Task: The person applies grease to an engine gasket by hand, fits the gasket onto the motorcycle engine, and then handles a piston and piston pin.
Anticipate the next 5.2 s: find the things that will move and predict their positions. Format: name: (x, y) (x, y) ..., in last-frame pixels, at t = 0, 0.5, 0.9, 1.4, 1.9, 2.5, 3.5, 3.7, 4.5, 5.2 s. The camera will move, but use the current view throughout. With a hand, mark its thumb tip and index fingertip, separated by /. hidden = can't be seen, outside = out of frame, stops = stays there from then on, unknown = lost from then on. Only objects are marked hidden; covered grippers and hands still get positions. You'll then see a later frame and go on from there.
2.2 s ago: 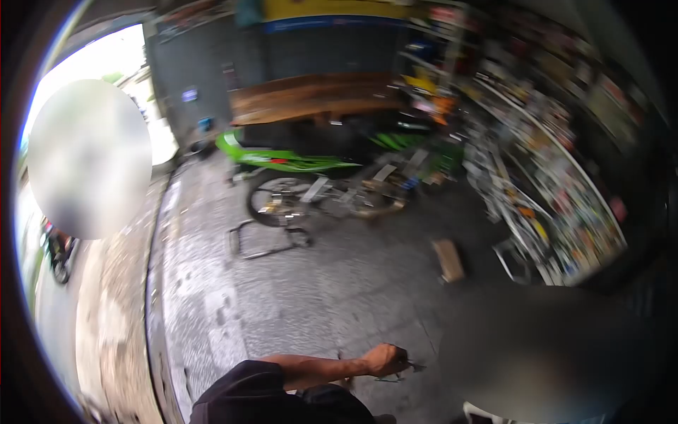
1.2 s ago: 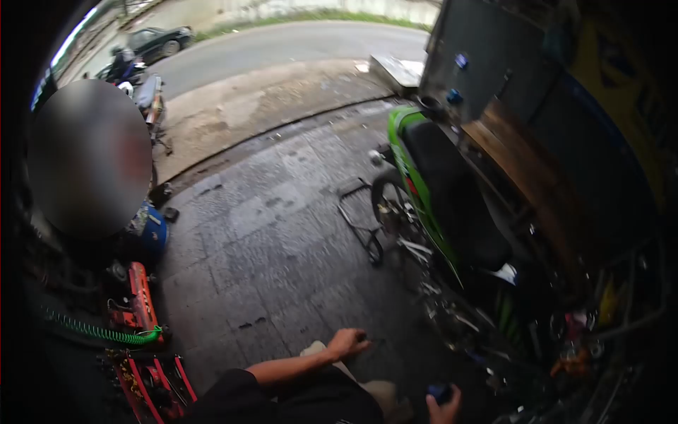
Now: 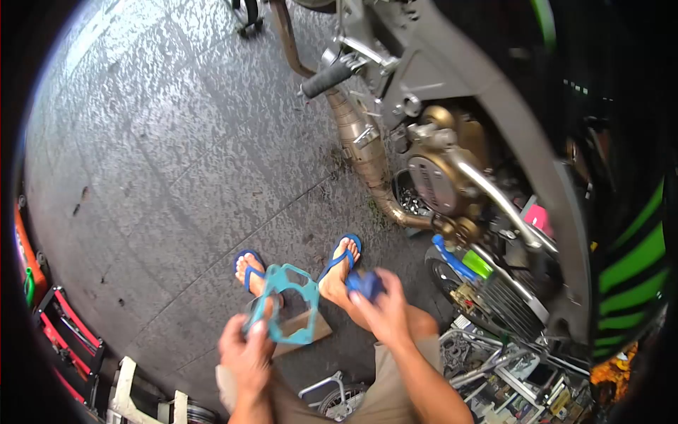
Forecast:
large teal cylinder gasket: (290, 304) (258, 314) (291, 353) (360, 384) (378, 359) (385, 361) (392, 335) (393, 330) (395, 328) (402, 353)
small teal gaskets: (257, 315) (241, 327) (253, 353) (328, 381) (328, 342) (319, 348) (350, 147) (350, 132) (365, 134) (357, 128)
small grease jar: (362, 287) (307, 211) stops
blue jar lid: (369, 284) (308, 209) stops
left hand: (261, 324)/(260, 320) (245, 360)/(245, 345) (266, 384)/(261, 375) (351, 404)/(338, 398) (348, 368)/(344, 364) (330, 384)/(327, 376) (350, 171)/(348, 162) (350, 153)/(349, 143) (375, 143)/(373, 124) (412, 352)/(403, 339)
right hand: (352, 294)/(377, 271) (302, 214)/(322, 199) (325, 251)/(334, 244) (379, 381)/(369, 370) (402, 358)/(395, 349) (408, 362)/(404, 359) (419, 335)/(416, 329) (419, 329)/(415, 324) (419, 328)/(415, 323) (425, 346)/(424, 337)

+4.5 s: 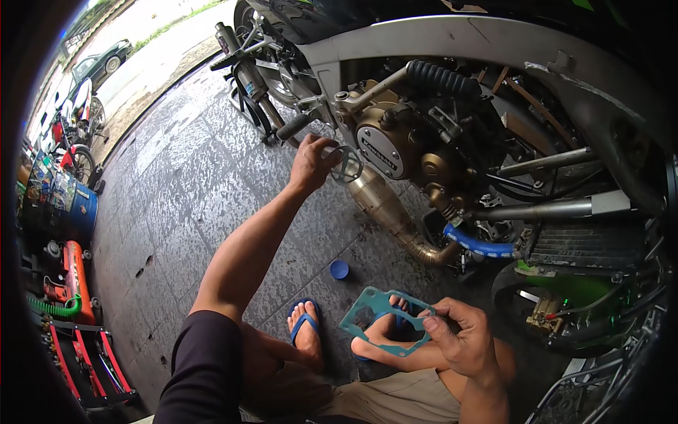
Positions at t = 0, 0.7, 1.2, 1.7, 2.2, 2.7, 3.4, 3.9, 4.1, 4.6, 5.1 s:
large teal cylinder gasket: (388, 322) (379, 338) (271, 347) (325, 371) (323, 336) (320, 323) (308, 351) (308, 351) (304, 346) (311, 348) (297, 337)
left hand: (339, 156)/(334, 144) (378, 317)/(370, 306) (238, 334)/(233, 335) (276, 375)/(269, 366) (295, 344)/(294, 342) (294, 331)/(291, 327) (281, 352)/(280, 349) (280, 351)/(279, 350) (277, 349)/(276, 346) (284, 350)/(283, 344) (282, 343)/(279, 336)
right hand: (426, 318)/(424, 316) (413, 317)/(420, 314) (430, 295)/(429, 312) (450, 327)/(436, 337) (435, 285)/(429, 295) (399, 302)/(410, 299) (503, 133)/(520, 142) (488, 128)/(506, 132) (487, 132)/(502, 129) (491, 125)/(498, 134) (404, 197)/(408, 193)

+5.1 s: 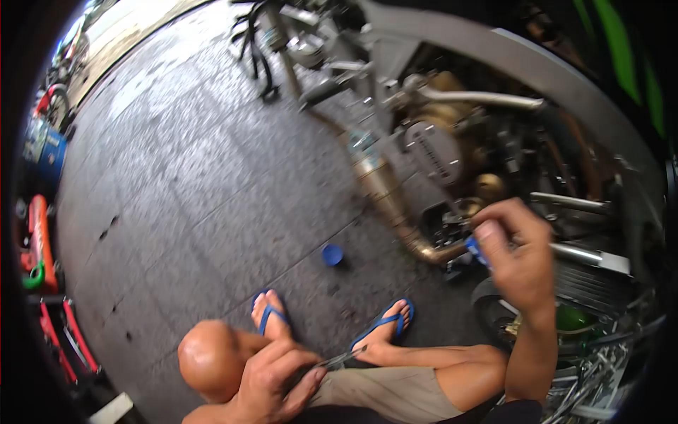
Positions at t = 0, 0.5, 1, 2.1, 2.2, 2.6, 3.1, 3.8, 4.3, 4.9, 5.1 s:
large teal cylinder gasket: (337, 360) (239, 299) (306, 312) (337, 281) (338, 277) (340, 275) (335, 276) (336, 275) (334, 277) (329, 279) (326, 283)
small grease jar: (333, 257) (329, 257) (379, 278) (355, 323) (354, 323) (362, 325) (360, 324) (364, 328) (361, 326) (360, 328) (359, 334)
blue jar lid: (333, 254) (328, 255) (397, 275) (398, 345) (392, 357) (391, 364) (396, 367) (383, 376) (393, 366) (383, 337) (371, 337)
left hand: (320, 369)/(315, 361) (246, 326)/(245, 324) (311, 321)/(305, 314) (332, 295)/(344, 295) (333, 295)/(342, 296) (340, 298)/(348, 296) (337, 299)/(342, 299) (339, 302)/(345, 302) (334, 299)/(342, 300) (333, 304)/(340, 304) (342, 311)/(343, 314)
right hand: (482, 227)/(481, 220) (323, 268)/(332, 243) (382, 300)/(398, 255) (388, 365)/(397, 322) (391, 376)/(389, 321) (388, 382)/(383, 327) (402, 379)/(377, 329) (392, 387)/(366, 333) (395, 381)/(380, 330) (369, 358)/(401, 292) (358, 360)/(398, 293)

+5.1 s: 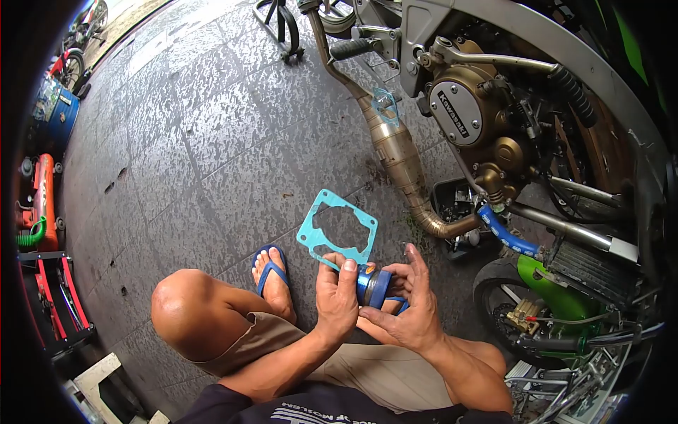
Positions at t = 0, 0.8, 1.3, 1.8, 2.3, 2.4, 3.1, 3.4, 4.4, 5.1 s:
large teal cylinder gasket: (337, 229) (315, 228) (352, 222) (374, 229) (382, 236) (379, 235) (388, 238) (392, 242) (387, 240) (404, 226)
small grease jar: (367, 286) (372, 251) stops
blue jar lid: (379, 289) (372, 249) stops
left hand: (351, 261)/(351, 265) (328, 250)/(323, 250) (356, 263)/(341, 253) (370, 273)/(358, 267) (377, 280)/(366, 273) (375, 279)/(364, 271) (382, 283)/(370, 274) (383, 285)/(373, 276) (379, 289)/(372, 280) (316, 246)/(323, 236)
right hand: (362, 317)/(412, 246) (364, 253)/(398, 228) (418, 272)/(422, 264) (383, 282)/(384, 277) (422, 255)/(418, 256) (427, 256)/(422, 257) (434, 247)/(429, 248) (441, 237)/(435, 240) (430, 255)/(429, 253) (432, 252)/(432, 263)

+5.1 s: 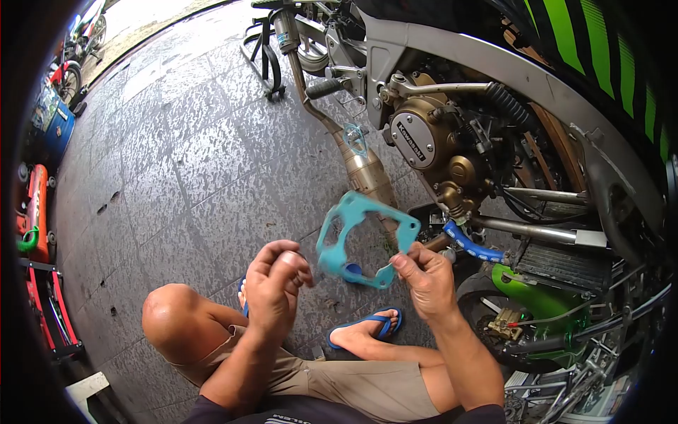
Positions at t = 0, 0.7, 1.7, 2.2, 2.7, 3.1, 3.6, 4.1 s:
large teal cylinder gasket: (368, 240) (363, 239) (359, 265) (371, 298) (350, 291) (354, 283) (359, 261) (371, 252)
left hand: (291, 255)/(297, 247) (351, 287)/(352, 291) (325, 262)/(320, 241) (360, 292)/(356, 287) (340, 271)/(340, 276) (333, 264)/(335, 266) (360, 300)/(360, 303) (362, 299)/(364, 297)
right hand: (394, 260)/(395, 271) (361, 282)/(359, 281) (385, 299)/(391, 294) (386, 294)/(388, 290) (379, 296)/(387, 299) (393, 285)/(393, 292) (397, 276)/(396, 276) (412, 273)/(400, 275)

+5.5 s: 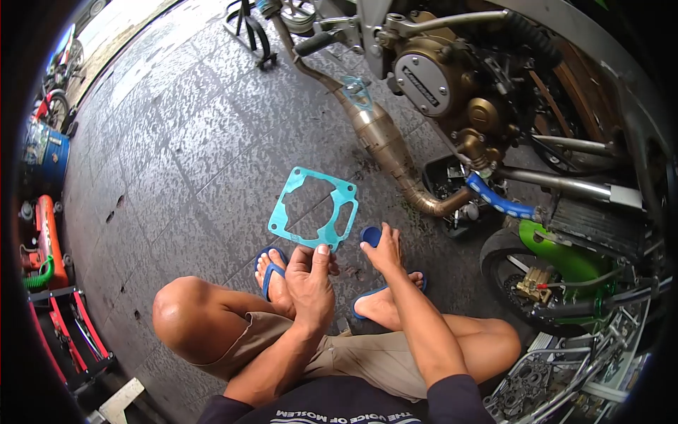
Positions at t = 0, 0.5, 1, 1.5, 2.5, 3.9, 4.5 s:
large teal cylinder gasket: (314, 209) (310, 205) (308, 214) (315, 205) (325, 202) (344, 205) (376, 215)
blue jar lid: (371, 235) (370, 231) (381, 233) (393, 246) stops
left hand: (321, 245)/(326, 251) (320, 239)/(325, 246) (318, 238)/(324, 246) (322, 236)/(329, 243) (333, 238)/(337, 248) (350, 246)/(352, 254) (364, 258)/(363, 255)
right hand: (365, 242)/(387, 221) (364, 237)/(383, 220) (374, 239)/(394, 221) (368, 258)/(372, 245) (366, 228)/(364, 229) (370, 220)/(373, 233) (404, 198)/(403, 199)

